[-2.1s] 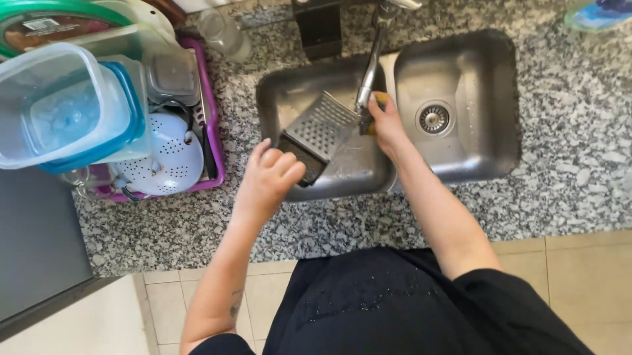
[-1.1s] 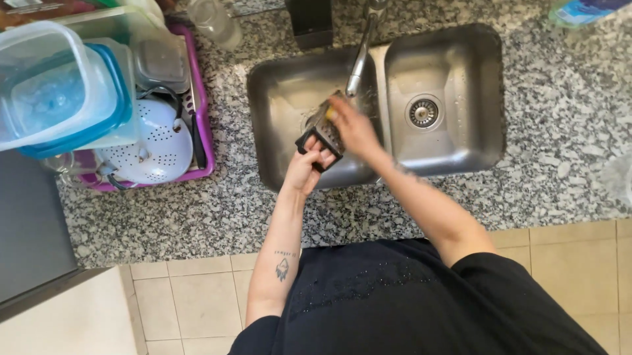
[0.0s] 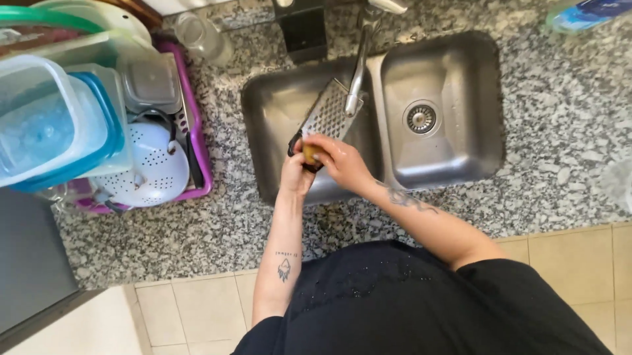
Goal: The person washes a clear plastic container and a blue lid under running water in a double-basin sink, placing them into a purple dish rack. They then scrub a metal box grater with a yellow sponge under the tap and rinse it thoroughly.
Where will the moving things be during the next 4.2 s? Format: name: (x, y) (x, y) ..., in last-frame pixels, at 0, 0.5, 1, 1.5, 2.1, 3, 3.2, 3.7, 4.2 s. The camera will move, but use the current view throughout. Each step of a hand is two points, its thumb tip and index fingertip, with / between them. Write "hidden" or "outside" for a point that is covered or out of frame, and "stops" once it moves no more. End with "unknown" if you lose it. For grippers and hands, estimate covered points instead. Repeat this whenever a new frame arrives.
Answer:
metal box grater: (328, 118) (340, 125) (305, 136) (318, 130) (314, 139) (329, 129) (324, 144) (322, 140) (329, 138)
yellow sponge with steel scourer: (310, 155) (303, 141) (303, 172) (296, 159) (303, 172) (309, 149) (332, 113) (324, 161) (326, 157)
left hand: (316, 166)/(313, 142) (310, 171)/(306, 144) (296, 181)/(290, 151) (301, 186)/(295, 151) (303, 189)/(297, 151) (313, 189)/(310, 152) stops
right hand: (313, 153)/(305, 140) (306, 141)/(298, 133) (304, 165)/(295, 160) (301, 154)/(291, 151) (310, 159)/(301, 151) (319, 147)/(313, 139) (329, 129)/(332, 126) (329, 149)/(322, 144) (330, 156)/(324, 151)

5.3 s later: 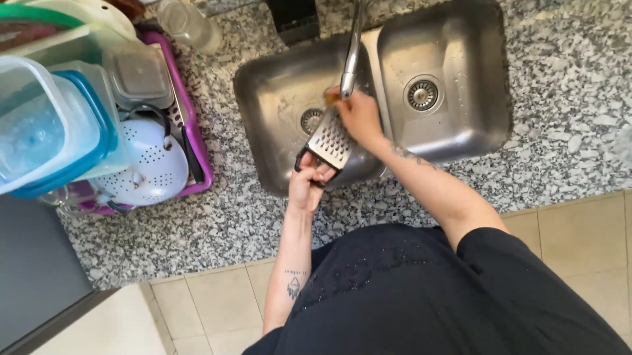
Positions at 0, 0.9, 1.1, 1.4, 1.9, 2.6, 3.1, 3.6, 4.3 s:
metal box grater: (332, 138) (317, 129) (330, 126) (333, 126) (326, 113) (327, 120) (325, 109) (338, 129) (329, 126)
yellow sponge with steel scourer: (332, 99) (350, 127) (361, 98) (344, 99) (326, 124) (321, 108) (330, 135) (360, 95) (336, 100)
left hand: (323, 180)/(319, 146) (317, 173)/(315, 161) (321, 172)/(327, 157) (325, 173)/(333, 159) (321, 161)/(331, 151) (317, 161)/(326, 149) (319, 159)/(326, 152) (330, 161)/(335, 157) (321, 158)/(327, 152)
right hand: (334, 113)/(326, 105) (354, 119)/(353, 110) (352, 101)/(356, 84) (338, 113)/(339, 104) (330, 115)/(332, 112) (325, 119)/(321, 113) (334, 137)/(329, 134) (355, 102)/(353, 95) (339, 107)/(333, 101)

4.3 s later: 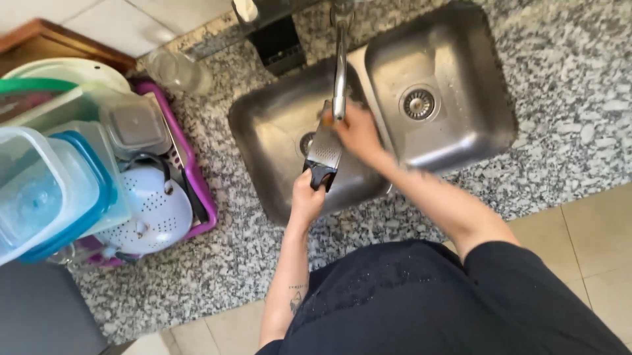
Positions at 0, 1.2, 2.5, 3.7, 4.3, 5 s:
metal box grater: (325, 146) (326, 144) (327, 150) (311, 146) (319, 150) (303, 147)
yellow sponge with steel scourer: (329, 119) (343, 113) (345, 116) (382, 114) (327, 129) (354, 120)
left hand: (321, 179)/(326, 172) (322, 183)/(328, 178) (320, 196)/(330, 187) (310, 185)/(292, 184) (320, 177)/(306, 177) (297, 182)/(275, 187)
right hand: (332, 125)/(326, 121) (339, 126)/(336, 119) (343, 120)/(339, 112) (381, 92)/(382, 90) (323, 134)/(314, 125) (357, 102)/(353, 103)

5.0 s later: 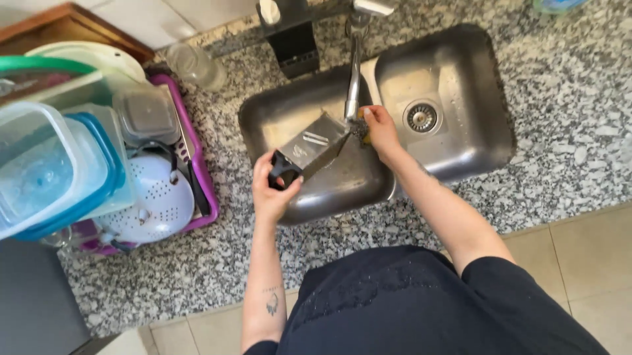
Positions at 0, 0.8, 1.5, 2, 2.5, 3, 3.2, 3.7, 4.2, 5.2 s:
metal box grater: (312, 146) (319, 127) (327, 114) (314, 121) (321, 135) (331, 133) (337, 122) (334, 119) (328, 124) (334, 123)
yellow sponge with steel scourer: (361, 126) (384, 146) hidden hidden (338, 162) hidden hidden hidden hidden hidden
left hand: (304, 180)/(282, 183) (294, 126)/(327, 119) (312, 114)/(341, 119) (293, 124)/(318, 125) (293, 129)/(318, 125) (304, 134)/(330, 130) (316, 121)/(345, 124) (311, 118)/(342, 116) (306, 125)/(335, 121) (310, 126)/(339, 127)
right hand: (365, 110)/(361, 110) (384, 142)/(386, 124) (336, 151)/(330, 150) (322, 147)/(321, 147) (325, 147)/(320, 142) (336, 165)/(334, 159) (328, 164)/(325, 161) (329, 158)/(323, 155) (327, 154)/(322, 153) (331, 149)/(327, 151)

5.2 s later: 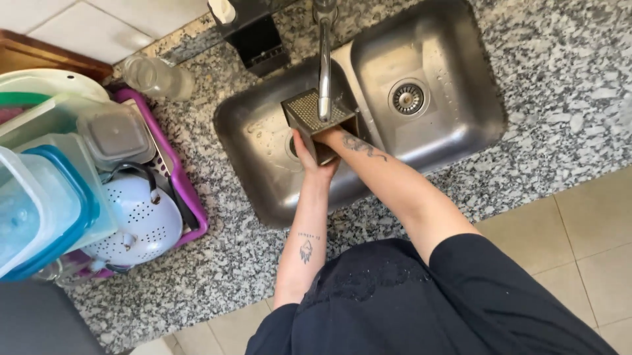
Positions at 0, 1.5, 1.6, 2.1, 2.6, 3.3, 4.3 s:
metal box grater: (316, 118) (292, 123) (292, 113) (304, 120) (307, 113) (320, 114) (305, 111)
yellow sponge with steel scourer: hidden (315, 148) (317, 133) (370, 128) (349, 122) hidden hidden
left hand: (290, 125)/(322, 121) (270, 126)/(303, 128) (275, 128)/(301, 135) (284, 123)/(314, 118) (283, 122)/(310, 120) (301, 120)/(327, 114) (286, 110)/(304, 109)
right hand: (315, 147)/(311, 149) (300, 164)/(301, 137) (307, 143)/(311, 124) (369, 124)/(365, 109) (335, 146)/(326, 145) (317, 148)/(319, 146) (311, 151)/(305, 147)

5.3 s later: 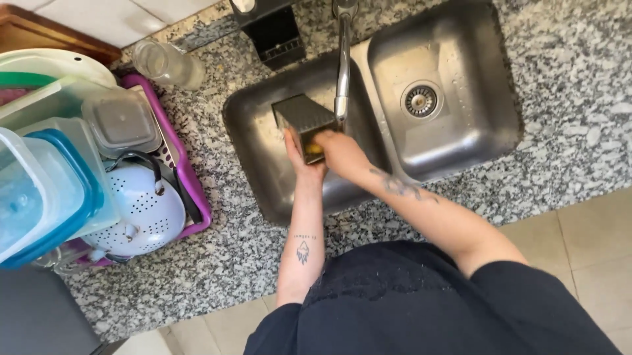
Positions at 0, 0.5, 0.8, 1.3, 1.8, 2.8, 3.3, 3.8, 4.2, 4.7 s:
metal box grater: (306, 122) (288, 117) (314, 118) (352, 128) (295, 145) (342, 135) (315, 132) (419, 119) (408, 124) (437, 116)
yellow sponge with steel scourer: (314, 148) (331, 156) (340, 172) stops
left hand: (279, 116)/(305, 112) (265, 120)/(286, 114) (321, 130)/(312, 120) (299, 142)/(299, 129) (228, 163)/(241, 166) (303, 131)/(286, 118) (287, 162)/(264, 137) (336, 112)/(344, 104) (333, 142)/(331, 99) (349, 93)/(362, 91)
right hand: (319, 143)/(315, 141) (336, 162)/(327, 154) (362, 108)/(345, 117) (383, 138)/(381, 121) (333, 103)/(324, 109) (377, 156)/(373, 135) (354, 107)/(350, 107) (463, 106)/(456, 106) (454, 115)/(452, 119) (465, 129)/(461, 132)

